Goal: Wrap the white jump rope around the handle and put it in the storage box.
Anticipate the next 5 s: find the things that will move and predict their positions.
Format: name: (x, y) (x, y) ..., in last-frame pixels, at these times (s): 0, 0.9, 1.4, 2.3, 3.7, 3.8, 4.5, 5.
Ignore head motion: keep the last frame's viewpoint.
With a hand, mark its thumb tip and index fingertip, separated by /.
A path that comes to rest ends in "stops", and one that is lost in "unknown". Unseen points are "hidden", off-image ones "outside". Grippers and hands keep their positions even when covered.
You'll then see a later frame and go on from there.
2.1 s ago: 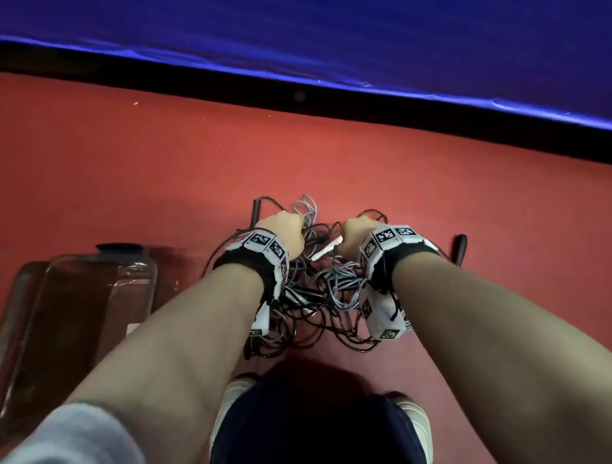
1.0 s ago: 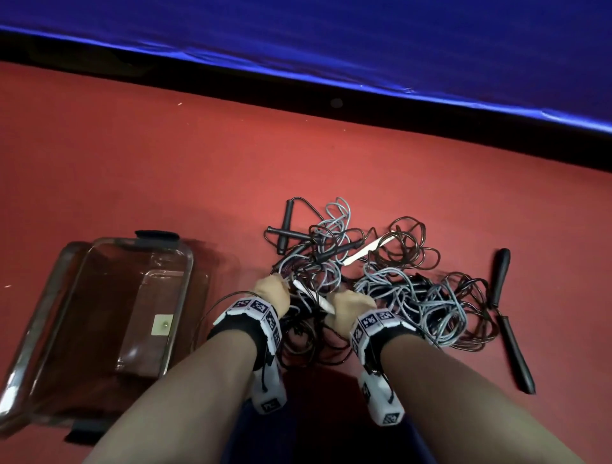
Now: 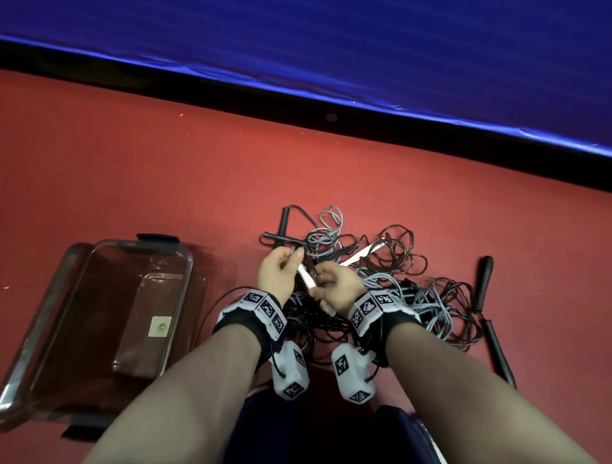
white-handled jump rope with grey cord: (311, 275) (356, 245) (443, 224) (367, 233) (396, 215) (379, 219) (373, 251) (386, 230)
left hand: (299, 247)/(299, 258) (326, 153)/(348, 208) (443, 209)/(430, 226) (367, 261)/(387, 237) (412, 238)/(419, 223) (407, 221)/(406, 239) (400, 99)/(402, 129) (402, 190)/(401, 238)
right hand: (311, 294)/(310, 277) (408, 223)/(394, 236) (552, 141)/(524, 149) (476, 63)/(458, 92) (527, 53)/(500, 76) outside/(566, 9) (407, 156)/(398, 193) (543, 48)/(476, 85)

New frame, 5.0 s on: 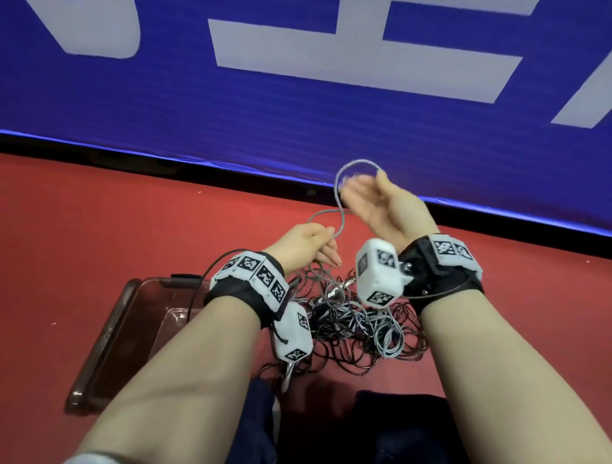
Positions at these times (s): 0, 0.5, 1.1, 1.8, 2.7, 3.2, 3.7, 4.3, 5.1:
white-handled jump rope with grey cord: (328, 244) (317, 249) (318, 258) (318, 250) (350, 236) (322, 236) (321, 221) (325, 261) (314, 249)
left hand: (334, 226)/(335, 247) (295, 195)/(303, 190) (324, 247)/(334, 232) (319, 223)/(332, 235) (325, 234)/(326, 224) (317, 195)/(322, 215) (303, 167)/(311, 178) (330, 211)/(324, 196) (330, 198)/(334, 228)
right hand: (374, 174)/(353, 186) (322, 275)/(315, 277) (380, 192)/(377, 191) (377, 213)/(372, 246) (382, 208)/(379, 215) (342, 251)/(330, 235) (340, 212)/(324, 247) (336, 241)/(354, 255) (334, 242)/(336, 249)

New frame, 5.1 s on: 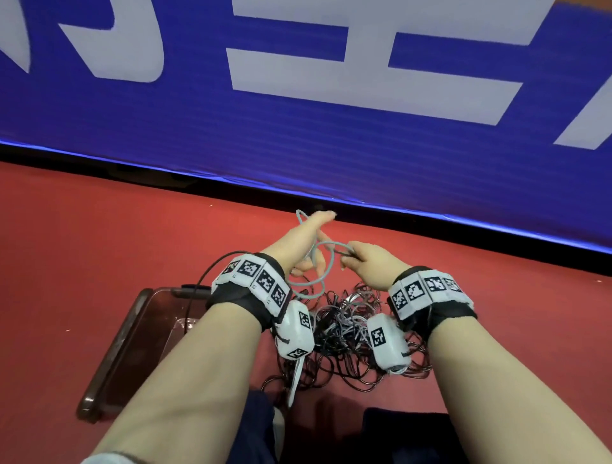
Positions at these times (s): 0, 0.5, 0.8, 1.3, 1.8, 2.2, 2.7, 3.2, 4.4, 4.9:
white-handled jump rope with grey cord: (320, 263) (324, 248) (308, 232) (336, 272) (333, 281) (331, 259) (340, 269) (351, 244) (330, 272) (359, 251)
left hand: (337, 215)/(341, 243) (314, 206)/(321, 209) (272, 188)/(280, 190) (331, 301)/(315, 245) (346, 247)/(345, 257) (297, 191)/(311, 185) (316, 260)/(317, 228) (318, 199)/(330, 207) (277, 201)/(292, 201) (323, 209)/(348, 252)
right hand: (340, 256)/(342, 263) (343, 277)/(346, 287) (366, 264)/(363, 277) (361, 237)/(355, 246) (338, 255)/(340, 257) (359, 275)/(359, 287) (357, 241)/(354, 259) (339, 254)/(350, 273) (315, 297)/(316, 305) (347, 218)/(343, 231)

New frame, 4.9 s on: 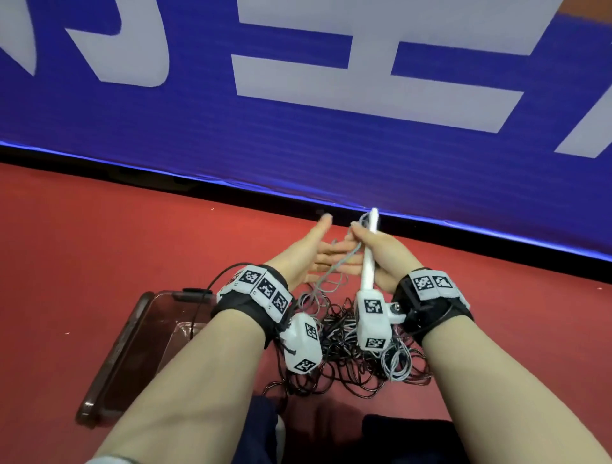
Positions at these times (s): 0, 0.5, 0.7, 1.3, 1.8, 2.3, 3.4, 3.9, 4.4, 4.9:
white-handled jump rope with grey cord: (363, 256) (374, 253) (359, 265) (365, 268) (351, 272) (334, 282) (343, 240) (366, 240) (371, 237) (367, 240)
left hand: (328, 215)/(352, 257) (326, 250)/(336, 259) (320, 220)/(330, 224) (356, 287)/(359, 285) (330, 235)/(337, 252) (318, 214)/(337, 235) (337, 248)/(337, 205) (345, 212)/(340, 238) (350, 224)/(347, 232) (366, 257)/(355, 233)
right hand: (351, 223)/(347, 237) (372, 221)/(356, 231) (344, 287)/(321, 278) (370, 210)/(364, 213) (332, 250)/(321, 263) (302, 281)/(309, 281) (335, 256)/(344, 256) (347, 238)/(348, 250) (353, 211)/(367, 242) (362, 198)/(350, 233)

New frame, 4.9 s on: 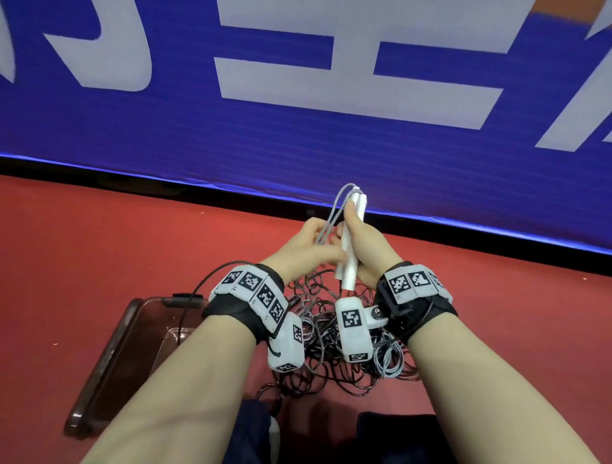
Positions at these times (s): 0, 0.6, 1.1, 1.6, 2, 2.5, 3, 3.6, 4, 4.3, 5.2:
white-handled jump rope with grey cord: (351, 239) (351, 250) (369, 231) (371, 223) (360, 230) (354, 227) (328, 276) (337, 259) (338, 254) (338, 243) (355, 237)
left hand: (351, 256)/(340, 232) (358, 289)/(347, 240) (356, 277)/(348, 244) (353, 249)/(349, 259) (354, 276)/(340, 259) (340, 261)/(333, 263) (320, 276)/(318, 267) (329, 266)/(331, 240) (329, 244)/(329, 243) (319, 229)/(330, 230) (336, 273)/(340, 262)
right hand: (345, 197)/(334, 233) (330, 233)/(331, 244) (343, 207)/(358, 228) (340, 213)/(355, 228) (346, 199)/(324, 212) (330, 208)/(317, 214) (324, 289)/(319, 252) (340, 275)/(347, 273) (336, 272)/(344, 267) (332, 267)/(342, 260) (357, 255)/(359, 253)

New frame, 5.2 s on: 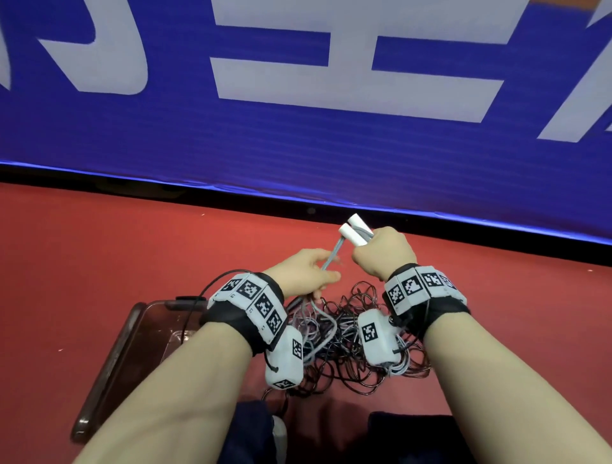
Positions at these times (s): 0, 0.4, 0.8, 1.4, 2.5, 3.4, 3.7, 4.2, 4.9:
white-handled jump rope with grey cord: (358, 235) (350, 274) (317, 304) (336, 257) (355, 216) (320, 298) (314, 305) (322, 249) (310, 269)
left hand: (340, 272)/(343, 261) (322, 278)/(334, 275) (305, 267)/(310, 285) (306, 250)/(316, 254) (335, 220)/(333, 240) (299, 258)/(298, 263) (290, 260)/(289, 270) (307, 256)/(315, 258) (273, 248)/(260, 230)
right hand: (360, 253)/(362, 251) (359, 285)/(363, 283) (338, 307)/(339, 307) (341, 278)/(346, 271) (350, 245)/(361, 239) (334, 301)/(334, 299) (333, 302)/(332, 300) (322, 260)/(320, 235) (320, 274)/(325, 267)

